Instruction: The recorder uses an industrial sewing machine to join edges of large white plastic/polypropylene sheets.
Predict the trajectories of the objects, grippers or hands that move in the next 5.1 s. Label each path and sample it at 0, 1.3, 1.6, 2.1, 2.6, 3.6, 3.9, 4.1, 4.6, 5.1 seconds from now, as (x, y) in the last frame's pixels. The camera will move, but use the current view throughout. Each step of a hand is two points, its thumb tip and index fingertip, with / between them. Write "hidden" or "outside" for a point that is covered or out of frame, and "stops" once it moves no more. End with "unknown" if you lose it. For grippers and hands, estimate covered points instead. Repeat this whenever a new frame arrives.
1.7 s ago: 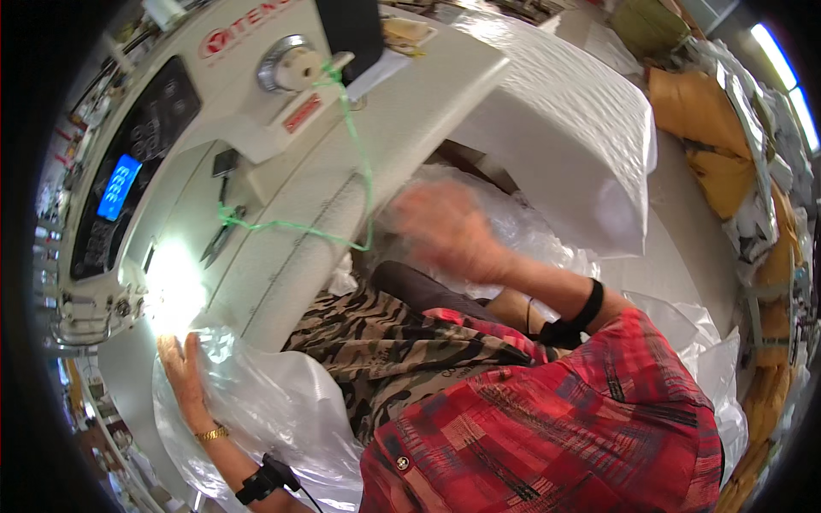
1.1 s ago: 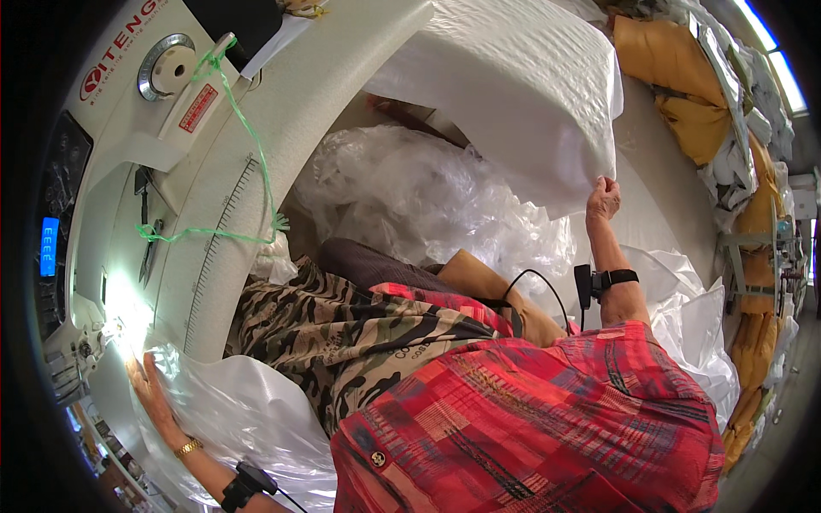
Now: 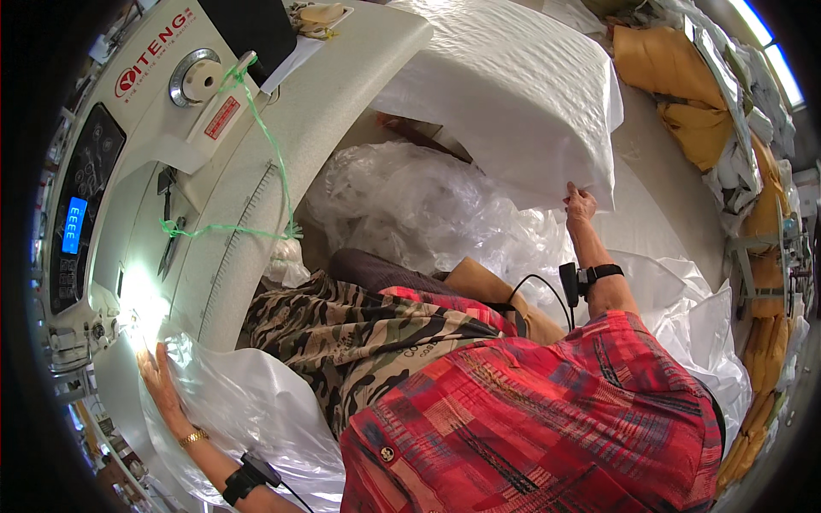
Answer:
white woven plastic sheet: (520, 103) (542, 121) (524, 208) (464, 237) (121, 478) (231, 496) outside outside outside outside
clear plastic film sheet: (244, 417) outside stops
left hand: (157, 345)/(147, 343) (236, 407)/(175, 349) (405, 326)/(379, 264) (435, 370)/(438, 336) outside/(250, 506) outside outside outside (382, 507)/(365, 500) outside
right hand: (566, 183)/(568, 194) (456, 269)/(444, 257) (462, 368)/(434, 341) (570, 151)/(562, 128) unknown

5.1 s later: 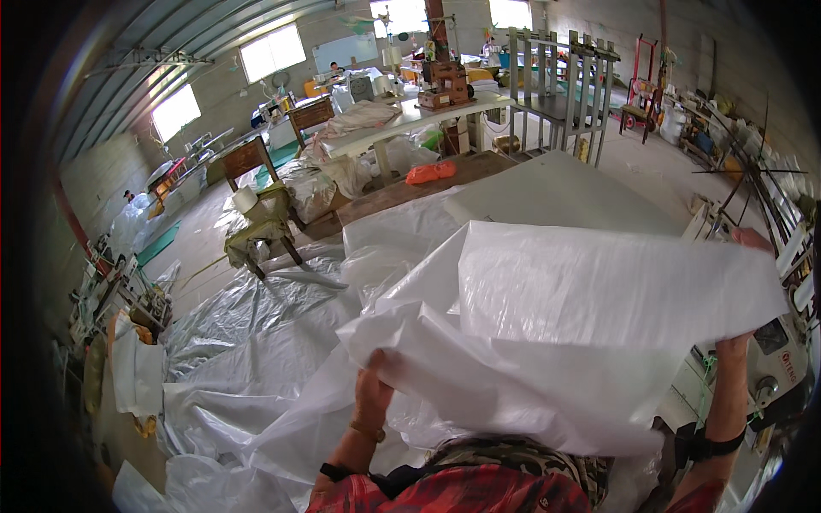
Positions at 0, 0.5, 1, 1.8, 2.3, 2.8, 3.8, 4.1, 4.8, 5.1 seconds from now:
white woven plastic sheet: (539, 340) (492, 371) (527, 354) (572, 368) (566, 378) (590, 384) (563, 389) (582, 381) (619, 386) (609, 406)
left hand: (376, 354)/(384, 346) (250, 331)/(261, 329) (314, 297)/(307, 279) (638, 319)/(630, 313) (634, 322)/(624, 319) (649, 337)/(643, 328) (648, 344)/(642, 339) (626, 318)/(622, 314) (639, 315)/(640, 291) (675, 379)/(679, 346)
right hand: (728, 269)/(739, 239) (709, 277)/(704, 288) (637, 337)/(641, 344) (660, 338)/(663, 341) (650, 337)/(655, 332) (669, 345)/(679, 336) (653, 351)/(661, 350) (677, 348)/(675, 353) (713, 355)/(707, 362) (681, 365)/(688, 369)

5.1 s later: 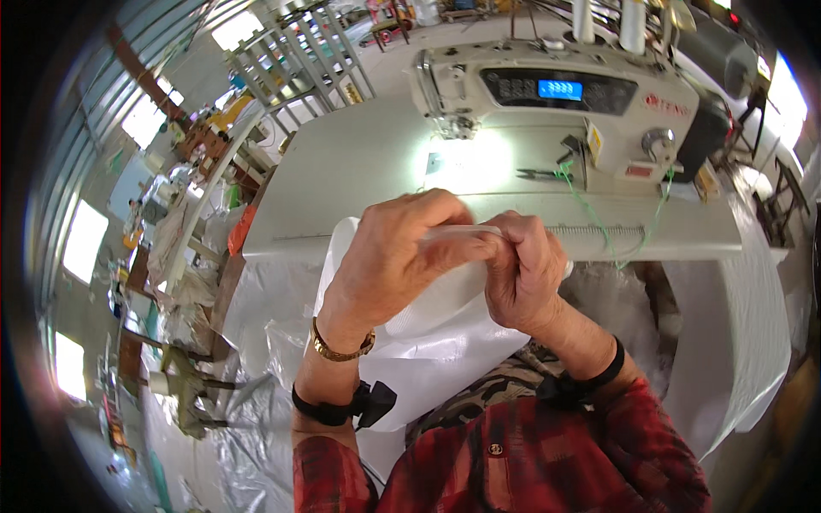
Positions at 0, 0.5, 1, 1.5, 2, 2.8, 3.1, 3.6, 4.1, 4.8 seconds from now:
white woven plastic sheet: (417, 346) (445, 320) (457, 317) (447, 314) (437, 323) (446, 322) (442, 292) (448, 294) (435, 297) (421, 305)
left hand: (481, 254)/(459, 216) (446, 206)/(431, 209) (452, 196)/(437, 205) (466, 191)/(447, 213) (472, 192)/(460, 219) (468, 187)/(457, 200) (455, 165)/(447, 182) (465, 168)/(453, 158) (462, 176)/(453, 173) (472, 218)/(462, 186)
right hand: (475, 234)/(487, 232) (460, 277)/(451, 285) (490, 244)/(476, 200) (479, 234)/(488, 238) (491, 268)/(485, 197) (459, 217)/(474, 250) (467, 186)/(475, 199) (492, 211)/(475, 173) (477, 182)/(472, 179) (476, 191)/(471, 182)

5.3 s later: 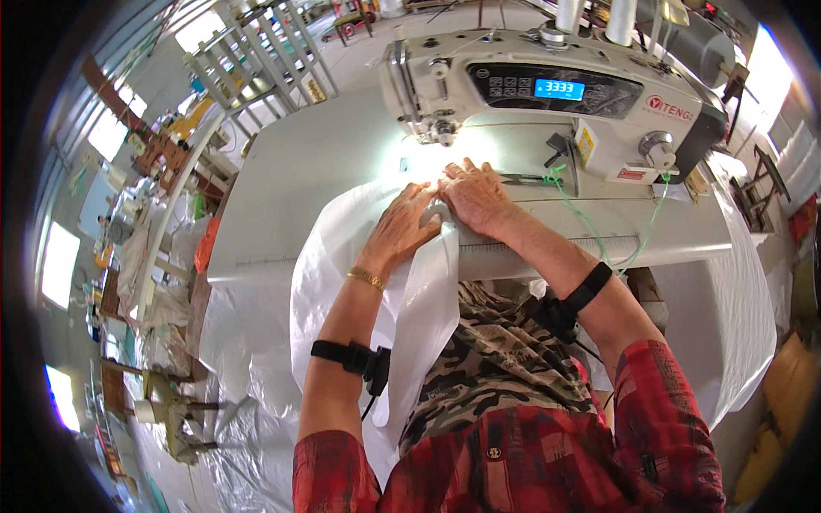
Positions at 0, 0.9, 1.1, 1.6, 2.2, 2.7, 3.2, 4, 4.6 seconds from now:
white woven plastic sheet: (391, 301) (398, 287) (394, 290) (389, 297) (388, 292) (386, 313) (372, 315) (417, 324) (418, 318)
left hand: (439, 220)/(436, 190) (425, 198)/(425, 183) (426, 195)/(425, 179) (425, 213)/(428, 198) (425, 201)/(425, 187) (404, 218)/(384, 190) (369, 221)/(345, 189) (362, 230)/(355, 208) (388, 347)/(381, 339)
right hand: (445, 194)/(447, 189) (445, 180)/(452, 175) (442, 152)/(451, 142) (445, 146)/(450, 140) (442, 157)/(453, 143) (463, 199)/(463, 189) (435, 328)/(439, 325) (556, 322)/(565, 324) (439, 337)/(439, 338)

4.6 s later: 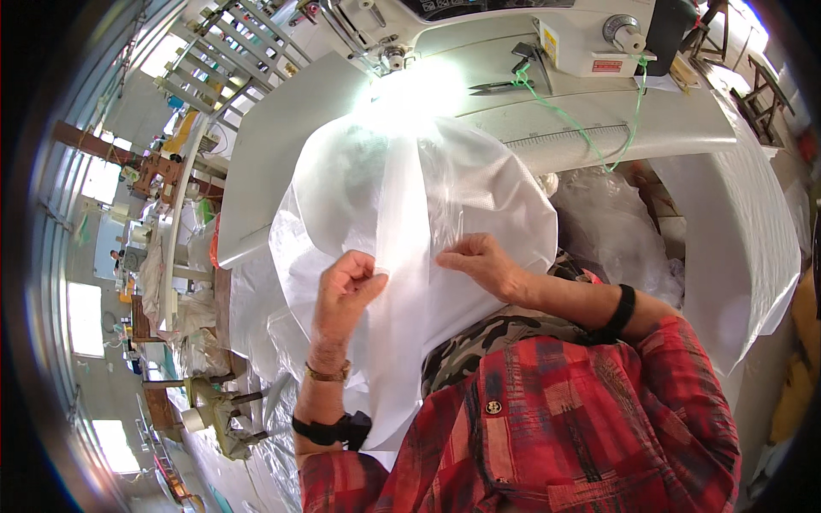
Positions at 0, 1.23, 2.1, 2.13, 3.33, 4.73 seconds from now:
white woven plastic sheet: (410, 244) (400, 252) (392, 254) (390, 255) (357, 265) (325, 239)
left hand: (383, 277)/(375, 270) (413, 305)/(419, 307) (403, 299)/(399, 305) (405, 298)/(400, 305) (433, 298)/(425, 304) (393, 319)/(394, 314)
right hand: (437, 260)/(439, 263) (448, 369)/(445, 358) (475, 271)/(472, 249) (491, 256)/(490, 233) (458, 321)/(468, 311) (348, 316)/(326, 301)

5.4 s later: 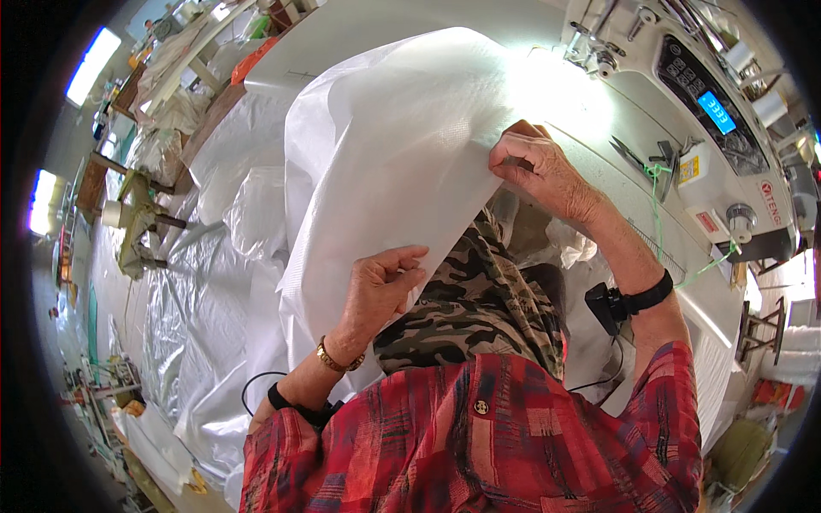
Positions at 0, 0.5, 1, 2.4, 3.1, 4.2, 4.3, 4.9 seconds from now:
white woven plastic sheet: (378, 180) (377, 182) (380, 177) (433, 99) (437, 129) (448, 193) (446, 192) (452, 187)
left hand: (421, 272)/(426, 259) (432, 252)/(432, 229) (416, 249)/(428, 229) (514, 161)/(510, 158) (472, 140)/(475, 102) (419, 146)/(432, 98) (421, 147)/(434, 100) (407, 281)/(415, 266)
right hand: (496, 175)/(501, 169) (501, 184)/(497, 172) (509, 162)/(519, 151) (527, 134)/(546, 120) (552, 122)/(553, 114) (542, 337)/(548, 328) (544, 336)/(550, 329) (449, 217)/(445, 220)

